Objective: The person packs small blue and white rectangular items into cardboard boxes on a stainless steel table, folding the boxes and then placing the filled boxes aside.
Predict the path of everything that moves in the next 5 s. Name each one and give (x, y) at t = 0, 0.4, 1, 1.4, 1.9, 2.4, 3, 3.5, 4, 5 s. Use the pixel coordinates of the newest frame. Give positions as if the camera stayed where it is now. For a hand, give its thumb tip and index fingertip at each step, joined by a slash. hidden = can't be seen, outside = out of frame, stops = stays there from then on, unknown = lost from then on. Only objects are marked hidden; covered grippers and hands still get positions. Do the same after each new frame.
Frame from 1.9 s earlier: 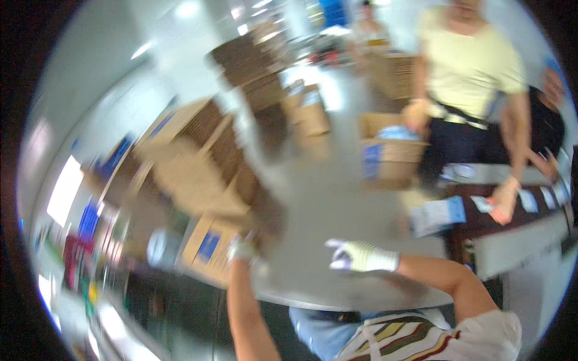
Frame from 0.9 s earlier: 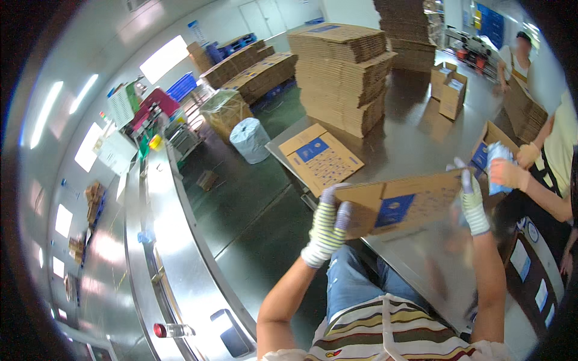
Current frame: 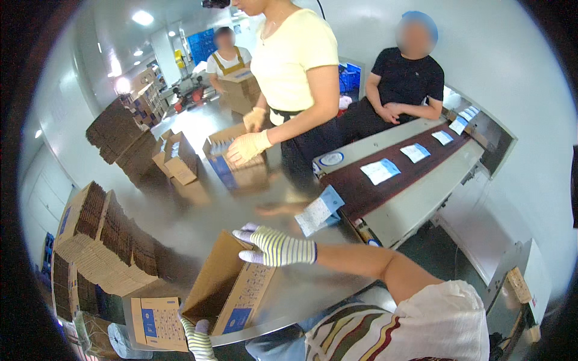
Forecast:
brown cardboard box with blue print: (229, 285) (234, 281) (204, 279) (231, 291) (219, 281) (223, 286) (219, 271) (216, 285) (211, 284) (218, 289)
bunch of blue and white packets: (313, 220) (313, 220) (313, 220) (313, 220) (313, 220) (305, 256) (226, 293) hidden hidden hidden
left hand: (203, 320)/(181, 298) (217, 303)/(214, 299) (220, 293)/(200, 288) (260, 332)/(259, 326) (242, 320)/(230, 298) (256, 316)/(239, 292) (252, 313)/(247, 303) (235, 290)/(231, 288) (239, 300)/(234, 302) (238, 301)/(230, 299)
right hand: (243, 255)/(237, 232) (242, 269)/(261, 257) (229, 254)/(226, 227) (245, 305)/(225, 294) (258, 228)/(249, 210) (315, 261)/(298, 245) (247, 293)/(223, 276) (260, 325)/(248, 305) (243, 305)/(235, 290) (324, 208)/(306, 200)

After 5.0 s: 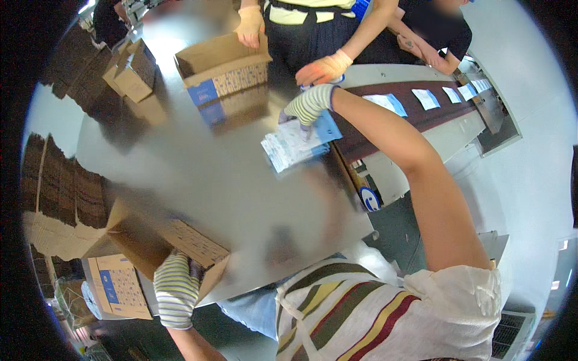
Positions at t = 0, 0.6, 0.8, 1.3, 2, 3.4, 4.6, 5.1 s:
brown cardboard box with blue print: (169, 250) (164, 260) (184, 236) (178, 232) (181, 241) (174, 243) (183, 233) (134, 226)
bunch of blue and white packets: (294, 147) (146, 206) (146, 223) (201, 241) (191, 261) (193, 258) (218, 241) hidden
bunch of blue and white packets: hidden hidden (306, 179) (306, 179) (306, 179) (297, 150) (136, 238) (122, 224)
left hand: (196, 264)/(185, 262) (197, 257)/(188, 258) (215, 237)/(207, 237) (189, 224)/(180, 217) (190, 234)/(184, 227) (184, 234)/(179, 224) (201, 216)/(195, 208) (154, 250)/(151, 233)
right hand: (308, 136)/(285, 122) (182, 204)/(176, 183) (156, 244)/(140, 225) (166, 239)/(149, 207) (251, 265)/(239, 244) (302, 141)/(293, 129) (152, 213)/(127, 181) (200, 263)/(191, 250)

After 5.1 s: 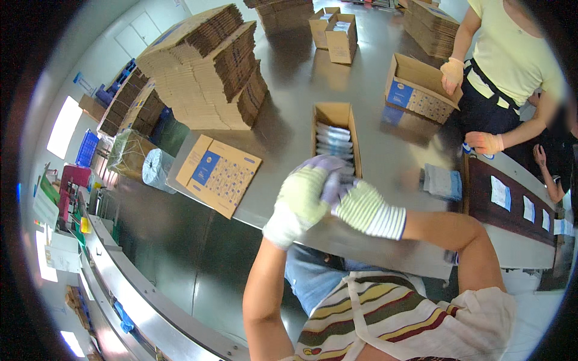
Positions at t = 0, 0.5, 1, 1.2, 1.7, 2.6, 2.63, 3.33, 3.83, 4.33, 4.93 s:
brown cardboard box with blue print: (336, 149) (344, 40) (352, 40) stops
brown cardboard box with blue print: (219, 175) (219, 168) (235, 205) (246, 226) (293, 210) (318, 189) (316, 187) (292, 163) (315, 200) (324, 176) (308, 178)
bunch of blue and white packets: (333, 141) (351, 34) (352, 28) stops
left hand: (334, 177)/(338, 165) (257, 198)/(249, 170) (295, 239)/(285, 206) (287, 254)/(296, 236) (233, 213)/(205, 203) (324, 197)/(289, 208) (320, 193)/(290, 204) (306, 192)/(282, 176) (307, 245)/(303, 233) (326, 236)/(319, 214) (335, 220)/(323, 215)
right hand: (335, 213)/(335, 199) (329, 50)/(322, 38) (331, 196)/(327, 175) (331, 195)/(329, 172) (361, 179)/(353, 166) (348, 182)/(369, 170) (346, 178)/(363, 168) (370, 162)/(378, 125) (313, 219)/(309, 198) (324, 181)/(327, 171) (317, 174)/(308, 159)

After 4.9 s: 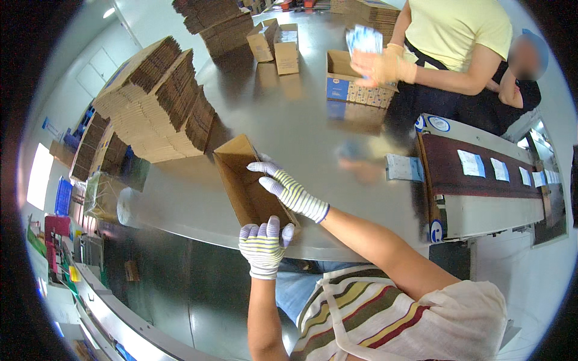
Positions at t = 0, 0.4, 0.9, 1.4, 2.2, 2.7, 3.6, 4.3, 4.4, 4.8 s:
brown cardboard box with blue print: (254, 187) (256, 186) (256, 186) (258, 187) (258, 186) (258, 186) (258, 186) (263, 193) stops
left hand: (289, 222)/(276, 220) (284, 222)/(278, 220) (283, 224)/(276, 221) (280, 224)/(275, 221) (280, 224)/(275, 223) (280, 224)/(276, 223) (279, 222)/(275, 221) (272, 226)/(268, 226) stops
right hand: (263, 182)/(252, 170) (264, 181)/(254, 169) (263, 182)/(252, 170) (262, 182)/(252, 170) (262, 182)/(251, 170) (262, 183)/(252, 170) (263, 180)/(252, 167) (397, 189)/(395, 178) (433, 157)/(433, 151) (486, 165)/(481, 154)

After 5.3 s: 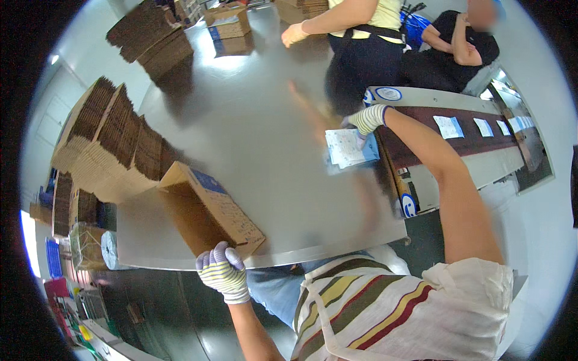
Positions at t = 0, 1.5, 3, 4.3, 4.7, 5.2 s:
brown cardboard box with blue print: (210, 213) (200, 219) (215, 218) (216, 219) (213, 214) (213, 209)
bunch of blue and white packets: (351, 148) (210, 247) hidden hidden (233, 251) (233, 251)
bunch of blue and white packets: hidden (351, 150) (351, 150) (187, 212) (219, 218) (226, 227)
left hand: (225, 248)/(224, 246) (195, 207)/(191, 200) (241, 236)/(231, 236) (247, 223)/(240, 221) (201, 190)/(197, 189) (228, 212)/(221, 213)
right hand: (357, 145)/(345, 130) (242, 239)/(221, 214) (348, 171)/(346, 154) (208, 214)/(194, 186) (221, 218)/(200, 177) (239, 251)/(238, 246)

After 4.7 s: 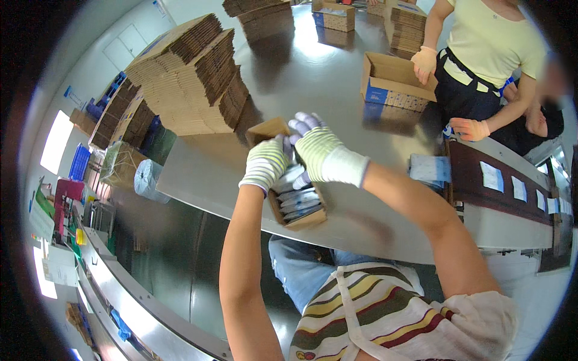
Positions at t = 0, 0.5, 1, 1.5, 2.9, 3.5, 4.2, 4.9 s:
brown cardboard box with blue print: (287, 175) (287, 171) (285, 181) (284, 180) (298, 176) (304, 122) hidden hidden
tall stack of flattened cardboard boxes: (190, 79) (190, 79) (190, 79) (190, 79) (190, 79) (190, 79) (205, 98) (185, 134)
bunch of blue and white packets: (291, 180) (294, 191) (298, 202) (295, 202) hidden hidden hidden hidden
bunch of blue and white packets: (430, 169) (430, 169) (430, 169) (430, 169) (272, 153) (301, 121) hidden hidden
left hand: (286, 148)/(281, 147) (300, 179)/(291, 177) (298, 186)/(289, 175) (298, 190)/(289, 175) (319, 188)/(308, 178) (313, 152)/(317, 141) (235, 138)/(212, 133) (245, 199)/(213, 202)
right hand: (299, 180)/(294, 136) (303, 216)/(303, 211) (476, 156)/(477, 150) (452, 164)/(447, 153) (292, 165)/(281, 126) (310, 168)/(304, 158) (260, 97)/(263, 85) (254, 144)/(252, 140)

